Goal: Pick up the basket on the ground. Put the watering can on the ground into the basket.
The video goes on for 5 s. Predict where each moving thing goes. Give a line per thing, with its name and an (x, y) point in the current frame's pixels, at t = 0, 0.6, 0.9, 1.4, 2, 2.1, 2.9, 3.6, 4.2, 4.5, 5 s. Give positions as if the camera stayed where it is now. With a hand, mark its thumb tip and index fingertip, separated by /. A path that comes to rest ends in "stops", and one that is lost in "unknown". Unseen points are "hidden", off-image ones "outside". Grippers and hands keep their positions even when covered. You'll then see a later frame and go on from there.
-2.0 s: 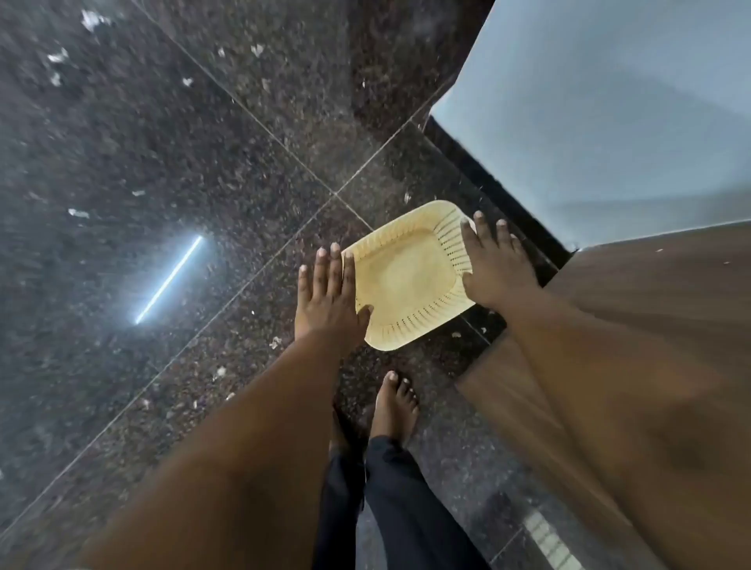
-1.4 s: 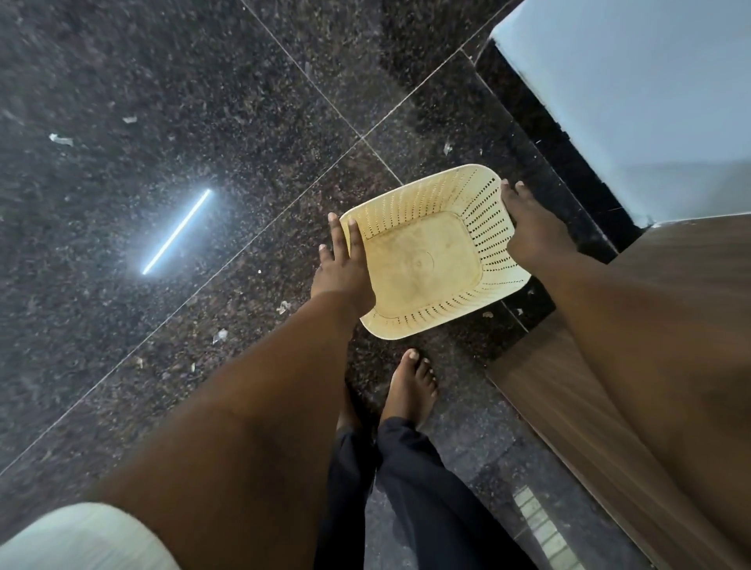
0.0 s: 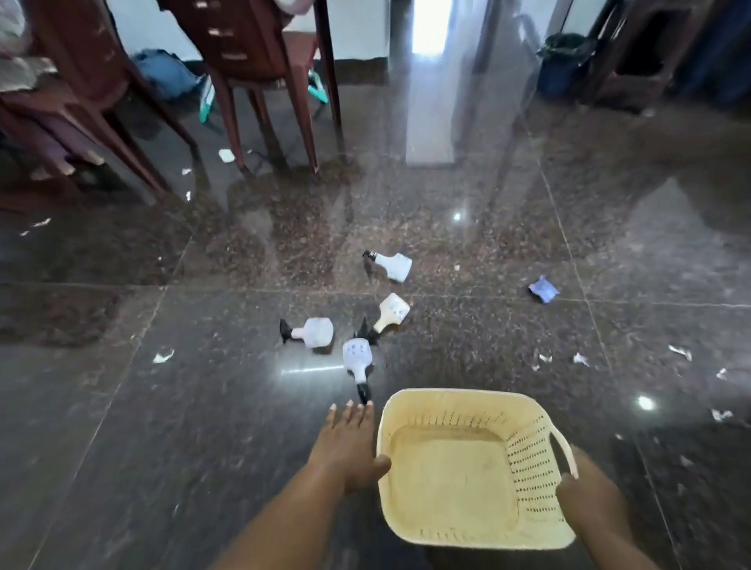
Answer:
cream plastic basket: (472, 470) (453, 337) (454, 347) (449, 345) stops
white spray bottle with black trigger: (312, 333) (312, 333) (312, 333) (312, 333) (312, 333) (312, 333) (318, 325) (404, 313) (433, 329) (429, 335) (424, 327)
white spray bottle with black trigger: (358, 361) (358, 361) (358, 361) (358, 361) (358, 361) (358, 361) (354, 347) (445, 338) (458, 336) stops
left hand: (384, 449)/(370, 396) (393, 329)/(391, 314) (399, 344)/(397, 329) (404, 334)/(404, 321) (307, 329)/(304, 309) (295, 340)/(294, 315) (308, 338)/(296, 336) (400, 316)/(390, 318) (429, 330)/(425, 329) (433, 323)/(429, 323) (417, 291)/(413, 295)
right hand: (569, 482)/(554, 449) (510, 346)/(514, 339) (502, 353)/(510, 351) (491, 355)/(500, 356) (393, 347)/(396, 350) (367, 363)/(372, 367) (358, 361)/(361, 363) (451, 332)/(456, 342) (465, 329)/(470, 333) (468, 329)/(473, 332) (442, 303)/(457, 299)

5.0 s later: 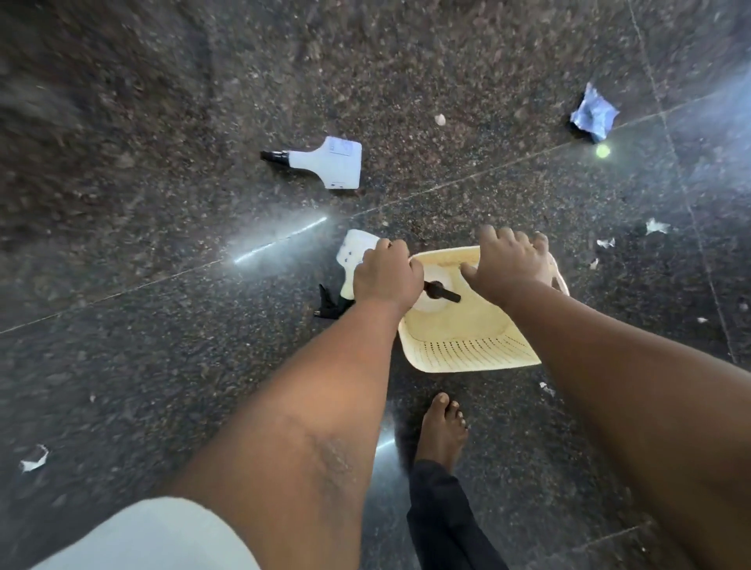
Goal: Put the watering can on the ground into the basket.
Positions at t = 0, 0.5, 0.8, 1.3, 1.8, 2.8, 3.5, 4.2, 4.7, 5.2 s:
yellowish dotted spray bottle with black trigger: (353, 259) (353, 259) (361, 261) (373, 263) (349, 270) (514, 341) (501, 331) (479, 325) (463, 321) (466, 326)
white spray bottle with black trigger: (329, 162) (329, 162) (322, 165) (332, 179) (366, 169) (548, 341) (519, 321) (491, 321) (491, 332) (508, 332)
left hand: (413, 254)/(404, 256) (335, 303)/(309, 285) (350, 299)/(314, 278) (361, 299)/(335, 286) (344, 295)/(333, 297) (477, 338)/(474, 338) (482, 324)/(483, 324) (458, 340)/(464, 347) (448, 347)/(452, 343) (447, 350)/(453, 343)
right hand: (466, 260)/(488, 235) (345, 213)/(347, 181) (333, 195)/(327, 140) (338, 210)/(339, 154) (350, 215)/(393, 146) (526, 376)/(570, 339) (507, 349)/(556, 313) (470, 346)/(534, 312) (489, 368)/(486, 326) (538, 340)/(539, 339)

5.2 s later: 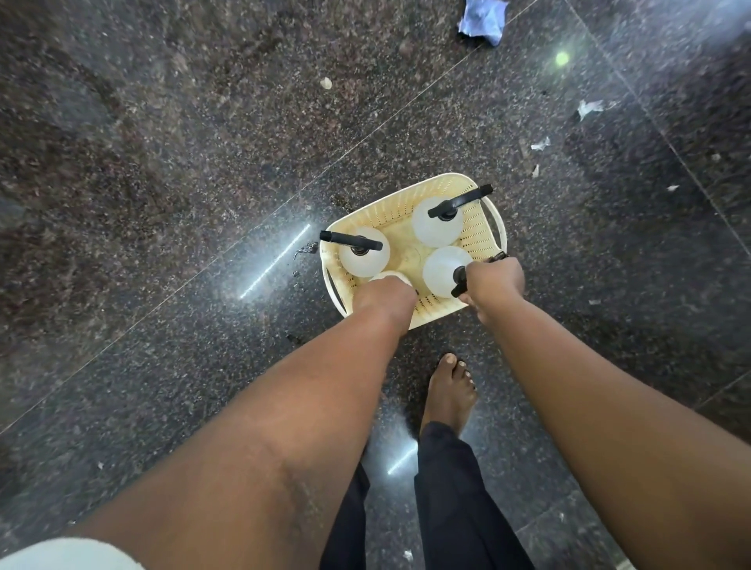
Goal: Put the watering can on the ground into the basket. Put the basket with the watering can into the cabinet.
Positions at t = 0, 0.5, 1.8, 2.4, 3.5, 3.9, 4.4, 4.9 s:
cream plastic basket: (411, 250) (411, 250) (411, 250) (411, 250) (419, 267) (536, 354) outside outside
white spray bottle with black trigger: (363, 250) (342, 247) (389, 233) (382, 244) (395, 253) (534, 348) outside outside
white spray bottle with black trigger: (439, 220) (439, 220) (439, 220) (439, 220) (451, 235) (579, 311) outside outside
yellowish dotted spray bottle with black trigger: (393, 280) (394, 295) (394, 295) (379, 293) (380, 314) (485, 435) outside outside
white spray bottle with black trigger: (448, 271) (439, 271) (432, 273) (419, 280) (437, 300) (555, 421) outside outside
left hand: (385, 311)/(393, 302) (382, 250)/(381, 228) (417, 287)/(406, 254) (375, 301)/(378, 293) (292, 339)/(294, 338) (419, 407)/(423, 392) outside outside
right hand: (476, 269)/(478, 267) (460, 243)/(500, 253) (452, 301)/(436, 270) (443, 291)/(418, 281) (521, 286)/(519, 281) (651, 426)/(630, 397) outside outside

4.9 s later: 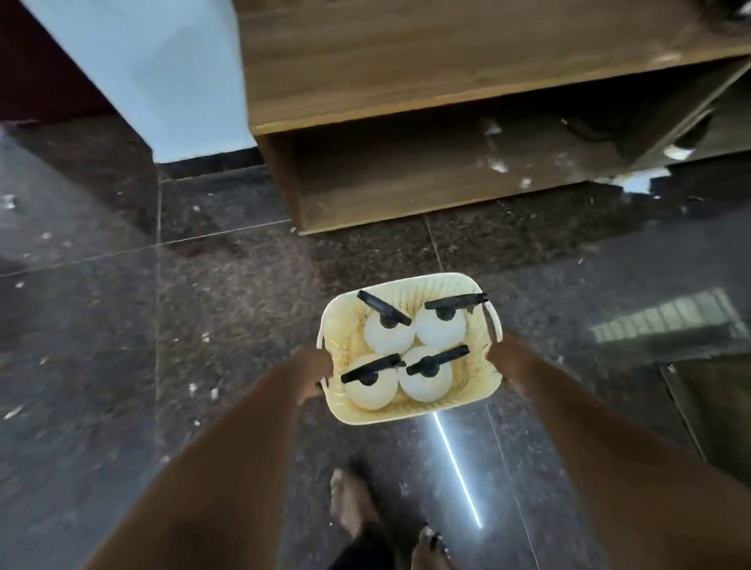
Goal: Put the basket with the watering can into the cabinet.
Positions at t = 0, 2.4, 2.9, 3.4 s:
cream plastic basket: (410, 349) hidden hidden (347, 145)
white spray bottle with black trigger: (388, 329) hidden hidden (333, 114)
white spray bottle with black trigger: (441, 323) hidden hidden (363, 104)
yellowish dotted spray bottle with black trigger: (370, 381) hidden hidden (322, 140)
white spray bottle with black trigger: (426, 373) hidden hidden (352, 132)

